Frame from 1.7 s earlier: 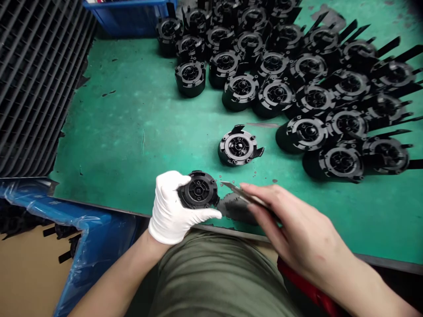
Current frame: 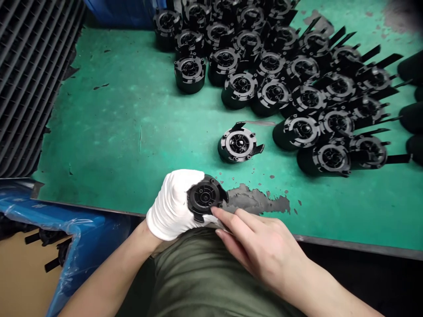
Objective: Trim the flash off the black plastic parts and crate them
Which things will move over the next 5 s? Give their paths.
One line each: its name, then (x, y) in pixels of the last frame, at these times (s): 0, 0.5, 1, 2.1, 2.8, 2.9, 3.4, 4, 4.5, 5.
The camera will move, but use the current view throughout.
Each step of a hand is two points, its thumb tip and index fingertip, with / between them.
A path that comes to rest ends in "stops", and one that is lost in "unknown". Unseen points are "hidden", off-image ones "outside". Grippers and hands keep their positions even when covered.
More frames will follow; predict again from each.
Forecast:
round black plastic part: (206, 196) (206, 191) (204, 192) (204, 192) (203, 192) (204, 192) (208, 190) stops
slim metal trimming knife: (223, 228) (233, 184) (223, 179) (225, 188) (222, 194) (226, 189) (232, 193) (220, 189) (216, 191) (232, 182)
left hand: (220, 218)/(206, 184) (206, 207)/(208, 160) (196, 207)/(209, 165) (195, 207)/(212, 171) (207, 209)/(211, 170) (210, 211)/(209, 169) (216, 213)/(208, 171) (217, 207)/(209, 171) (215, 201)/(209, 177) (214, 203)/(207, 177)
right hand: (220, 228)/(213, 208) (253, 190)/(234, 173) (240, 174)/(220, 173) (244, 191)/(229, 183) (243, 194)/(225, 187) (245, 192)/(230, 184) (252, 200)/(236, 189) (238, 191)/(223, 189) (231, 198)/(222, 194) (254, 191)/(243, 180)

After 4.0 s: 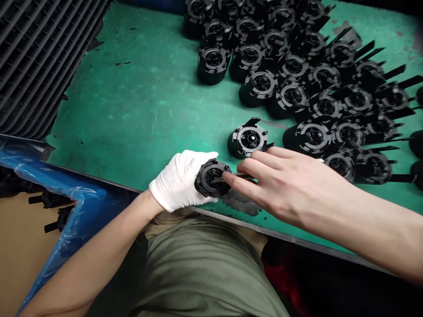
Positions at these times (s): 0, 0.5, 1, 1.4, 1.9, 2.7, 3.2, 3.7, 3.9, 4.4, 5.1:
round black plastic part: (213, 179) (213, 178) (215, 178) (207, 172) stops
slim metal trimming knife: (228, 178) (225, 178) (243, 171) (249, 198) (246, 175) (236, 165) (237, 172) (235, 172) (236, 171) (234, 176) (232, 174)
left hand: (220, 197)/(217, 161) (219, 191)/(217, 167) (217, 193)/(215, 167) (212, 189)/(208, 148) (215, 193)/(208, 144) (212, 197)/(211, 146) (210, 192)/(215, 145) (211, 190)/(216, 150) (211, 189)/(215, 151) (210, 187)/(214, 152) (210, 185)/(215, 153)
right hand: (246, 180)/(230, 178) (240, 185)/(229, 182) (265, 180)/(253, 171) (251, 201)/(267, 216) (251, 180)/(245, 163) (250, 170)/(240, 160) (250, 178)/(238, 165) (256, 179)/(236, 165) (256, 178)/(236, 165) (256, 185)/(235, 169) (257, 178)/(234, 168)

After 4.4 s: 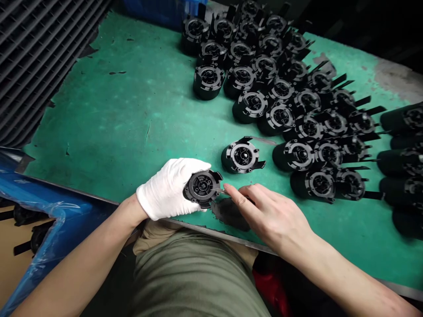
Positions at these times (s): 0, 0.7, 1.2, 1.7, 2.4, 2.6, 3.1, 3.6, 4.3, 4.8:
round black plastic part: (202, 186) (202, 187) (204, 187) (205, 191) (205, 191) (205, 190) (204, 190) (204, 190) (215, 187) (217, 195)
slim metal trimming knife: (227, 193) (225, 191) (230, 199) (227, 204) (227, 203) (226, 203) (223, 206) (223, 205) (240, 210) (236, 206)
left hand: (203, 202)/(208, 168) (203, 200)/(208, 169) (211, 215)/(208, 167) (208, 215)/(212, 170) (207, 217)/(207, 171) (207, 216)/(207, 171) (207, 216)/(206, 171) (207, 218)/(204, 170) (216, 209)/(227, 167) (234, 216)/(218, 187)
right hand: (248, 202)/(228, 186) (248, 196)/(227, 185) (245, 210)/(233, 192) (252, 223)/(231, 199) (255, 224)/(233, 198) (254, 224)/(232, 199) (250, 227)/(228, 201) (251, 221)/(226, 200) (246, 223)/(241, 200) (240, 218)/(240, 197)

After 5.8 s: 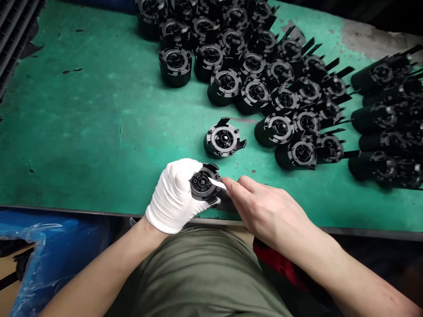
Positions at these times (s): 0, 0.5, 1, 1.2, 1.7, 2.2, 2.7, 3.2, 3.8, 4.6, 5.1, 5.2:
slim metal trimming knife: (221, 185) (222, 185) (234, 191) (249, 171) (234, 191) (228, 191) (226, 190) (229, 191) (226, 192) (203, 219) (214, 219) (223, 234)
left hand: (222, 197)/(211, 173) (220, 197)/(204, 166) (204, 190)/(202, 151) (214, 201)/(203, 146) (204, 206)/(220, 158) (208, 203)/(220, 161) (207, 203)/(220, 162) (206, 204)/(220, 162) (206, 204)/(221, 163) (202, 192)/(203, 156) (204, 191)/(202, 155) (206, 195)/(202, 155)
right hand: (235, 195)/(227, 188) (229, 196)/(223, 181) (244, 196)/(229, 181) (257, 179)/(249, 168) (242, 198)/(234, 187) (253, 197)/(229, 185) (252, 194)/(228, 185) (245, 195)/(229, 184) (249, 193)/(230, 187) (223, 221)/(202, 204) (226, 228)/(210, 204) (230, 236)/(216, 214)

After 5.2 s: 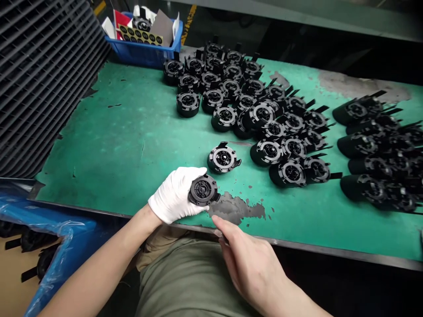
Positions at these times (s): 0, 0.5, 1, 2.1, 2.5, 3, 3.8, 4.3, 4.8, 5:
round black plastic part: (203, 190) (201, 186) (208, 191) (210, 193) (210, 193) (203, 179) (210, 191) stops
slim metal trimming knife: (221, 236) (231, 215) (232, 188) (230, 192) (230, 193) (213, 208) (231, 200) (229, 200) stops
left hand: (209, 204)/(206, 169) (207, 202)/(201, 164) (211, 205)/(214, 170) (211, 204)/(218, 175) (210, 203)/(218, 175) (210, 193)/(197, 163) (210, 208)/(220, 170) (212, 206)/(214, 171) stops
right hand: (228, 241)/(215, 217) (235, 216)/(225, 196) (241, 193)/(232, 181) (246, 192)/(232, 187) (244, 192)/(234, 189) (222, 219)/(210, 206) (239, 209)/(231, 193) (245, 214)/(230, 195) (251, 214)/(231, 196) (254, 214)/(231, 195)

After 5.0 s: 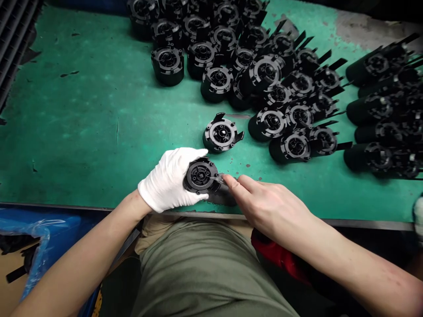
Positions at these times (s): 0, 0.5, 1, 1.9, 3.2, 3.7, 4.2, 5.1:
left hand: (205, 191)/(207, 151) (205, 193)/(207, 152) (211, 188)/(191, 148) (216, 192)/(201, 153) (215, 188)/(201, 155) (214, 187)/(201, 155) (213, 184)/(201, 155) (213, 185)/(202, 150)
right hand: (252, 195)/(227, 177) (248, 188)/(227, 179) (239, 192)/(230, 178) (233, 185)/(226, 176) (235, 183)/(227, 174) (237, 182)/(226, 173) (237, 181)/(228, 174) (228, 178)/(225, 161)

